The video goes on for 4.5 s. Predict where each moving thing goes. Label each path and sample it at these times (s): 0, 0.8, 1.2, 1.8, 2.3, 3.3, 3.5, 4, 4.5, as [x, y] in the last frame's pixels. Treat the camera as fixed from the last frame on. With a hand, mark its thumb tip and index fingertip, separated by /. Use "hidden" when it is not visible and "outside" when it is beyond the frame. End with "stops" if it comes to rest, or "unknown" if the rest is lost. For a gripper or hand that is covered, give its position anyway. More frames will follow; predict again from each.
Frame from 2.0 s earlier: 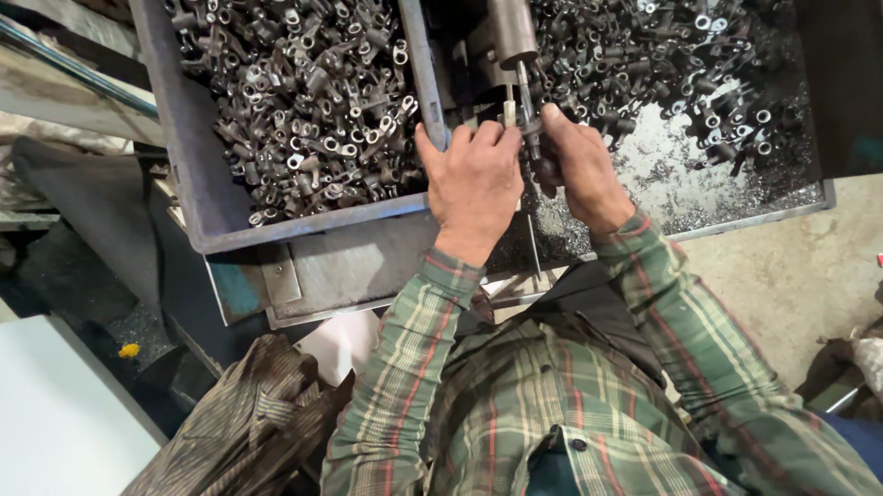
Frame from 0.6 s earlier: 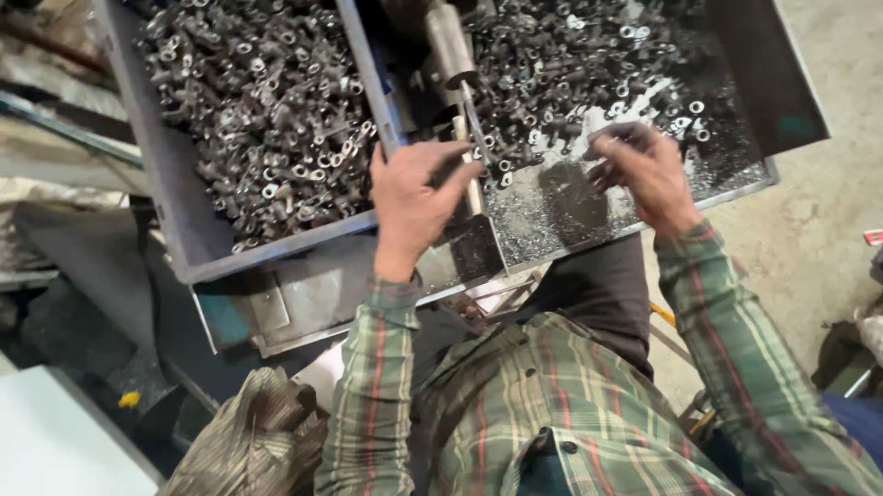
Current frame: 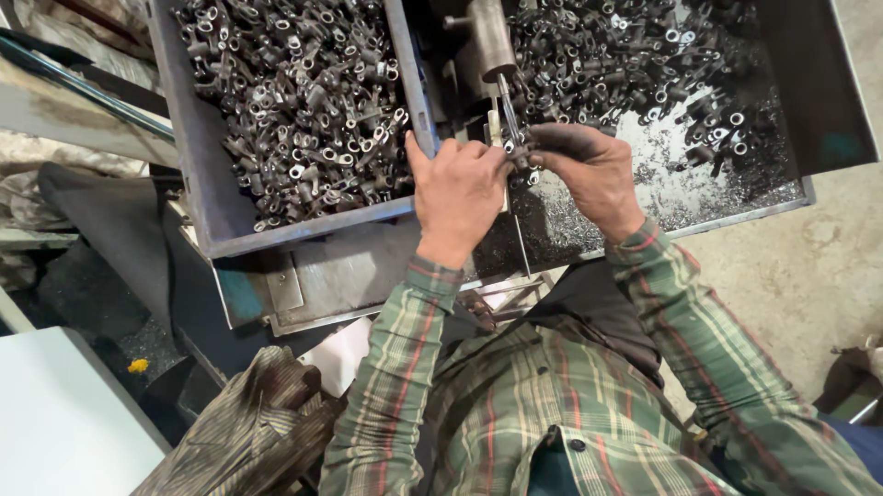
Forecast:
small dark metal rocker arm: [519, 152] [512, 137] [506, 139] hidden hidden hidden hidden hidden hidden
small dark metal rocker arm: hidden hidden hidden hidden hidden [585, 132] [529, 172] [521, 157] [513, 136]
left hand: [505, 165]/[497, 161] [490, 155]/[494, 151] [493, 151]/[488, 149] [369, 134]/[383, 116] [429, 140]/[430, 126] [521, 174]/[501, 148] [518, 188]/[505, 170] [504, 165]/[499, 163] [500, 155]/[498, 149]
right hand: [537, 156]/[535, 130] [534, 119]/[523, 159] [525, 121]/[515, 159] [672, 134]/[727, 80] [590, 144]/[639, 108] [594, 138]/[588, 118] [550, 177]/[541, 156] [537, 142]/[529, 154] [526, 107]/[522, 152]

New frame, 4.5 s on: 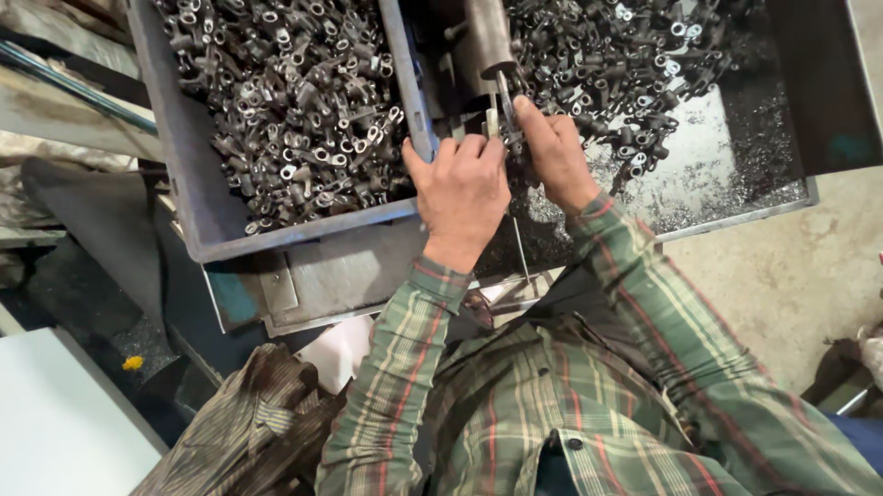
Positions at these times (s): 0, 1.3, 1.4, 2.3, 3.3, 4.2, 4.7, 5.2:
small dark metal rocker arm: hidden [615, 193] [614, 189] [527, 175] [510, 158] [513, 151] [515, 194] hidden
left hand: [497, 156]/[496, 150] [383, 141]/[405, 130] [428, 145]/[429, 131] [514, 192]/[500, 169] [493, 164]/[487, 140] [495, 163]/[494, 156] [508, 203]/[495, 192] [438, 152]/[434, 130]
right hand: [525, 104]/[520, 150] [599, 199]/[628, 204] [600, 197]/[627, 201] [551, 164]/[547, 173] [529, 131]/[526, 159] [531, 116]/[507, 143] [540, 157]/[516, 191] [605, 204]/[609, 189]

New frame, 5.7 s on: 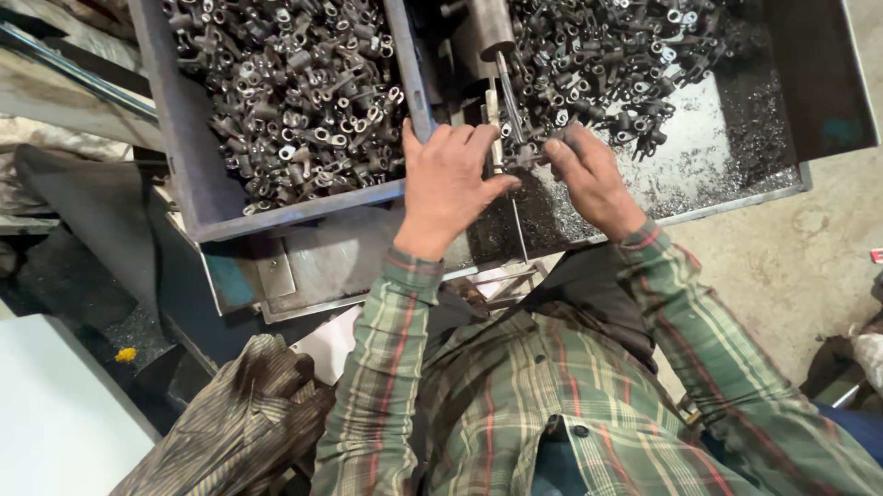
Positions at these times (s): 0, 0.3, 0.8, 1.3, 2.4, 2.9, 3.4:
small dark metal rocker arm: [528, 157] [521, 147] [511, 137] [512, 130] hidden hidden hidden
small dark metal rocker arm: hidden hidden hidden hidden hidden [636, 137] [527, 139]
left hand: [518, 184]/[493, 131] [513, 163]/[487, 136] [503, 148]/[484, 129] [507, 139]/[490, 129] [485, 161]/[482, 146] [502, 145]/[488, 120] [513, 150]/[499, 139]
right hand: [554, 145]/[554, 155] [546, 123]/[551, 129] [530, 107]/[527, 147] [531, 94]/[505, 120] [565, 161]/[570, 170] [645, 150]/[645, 131] [544, 136]/[539, 120]

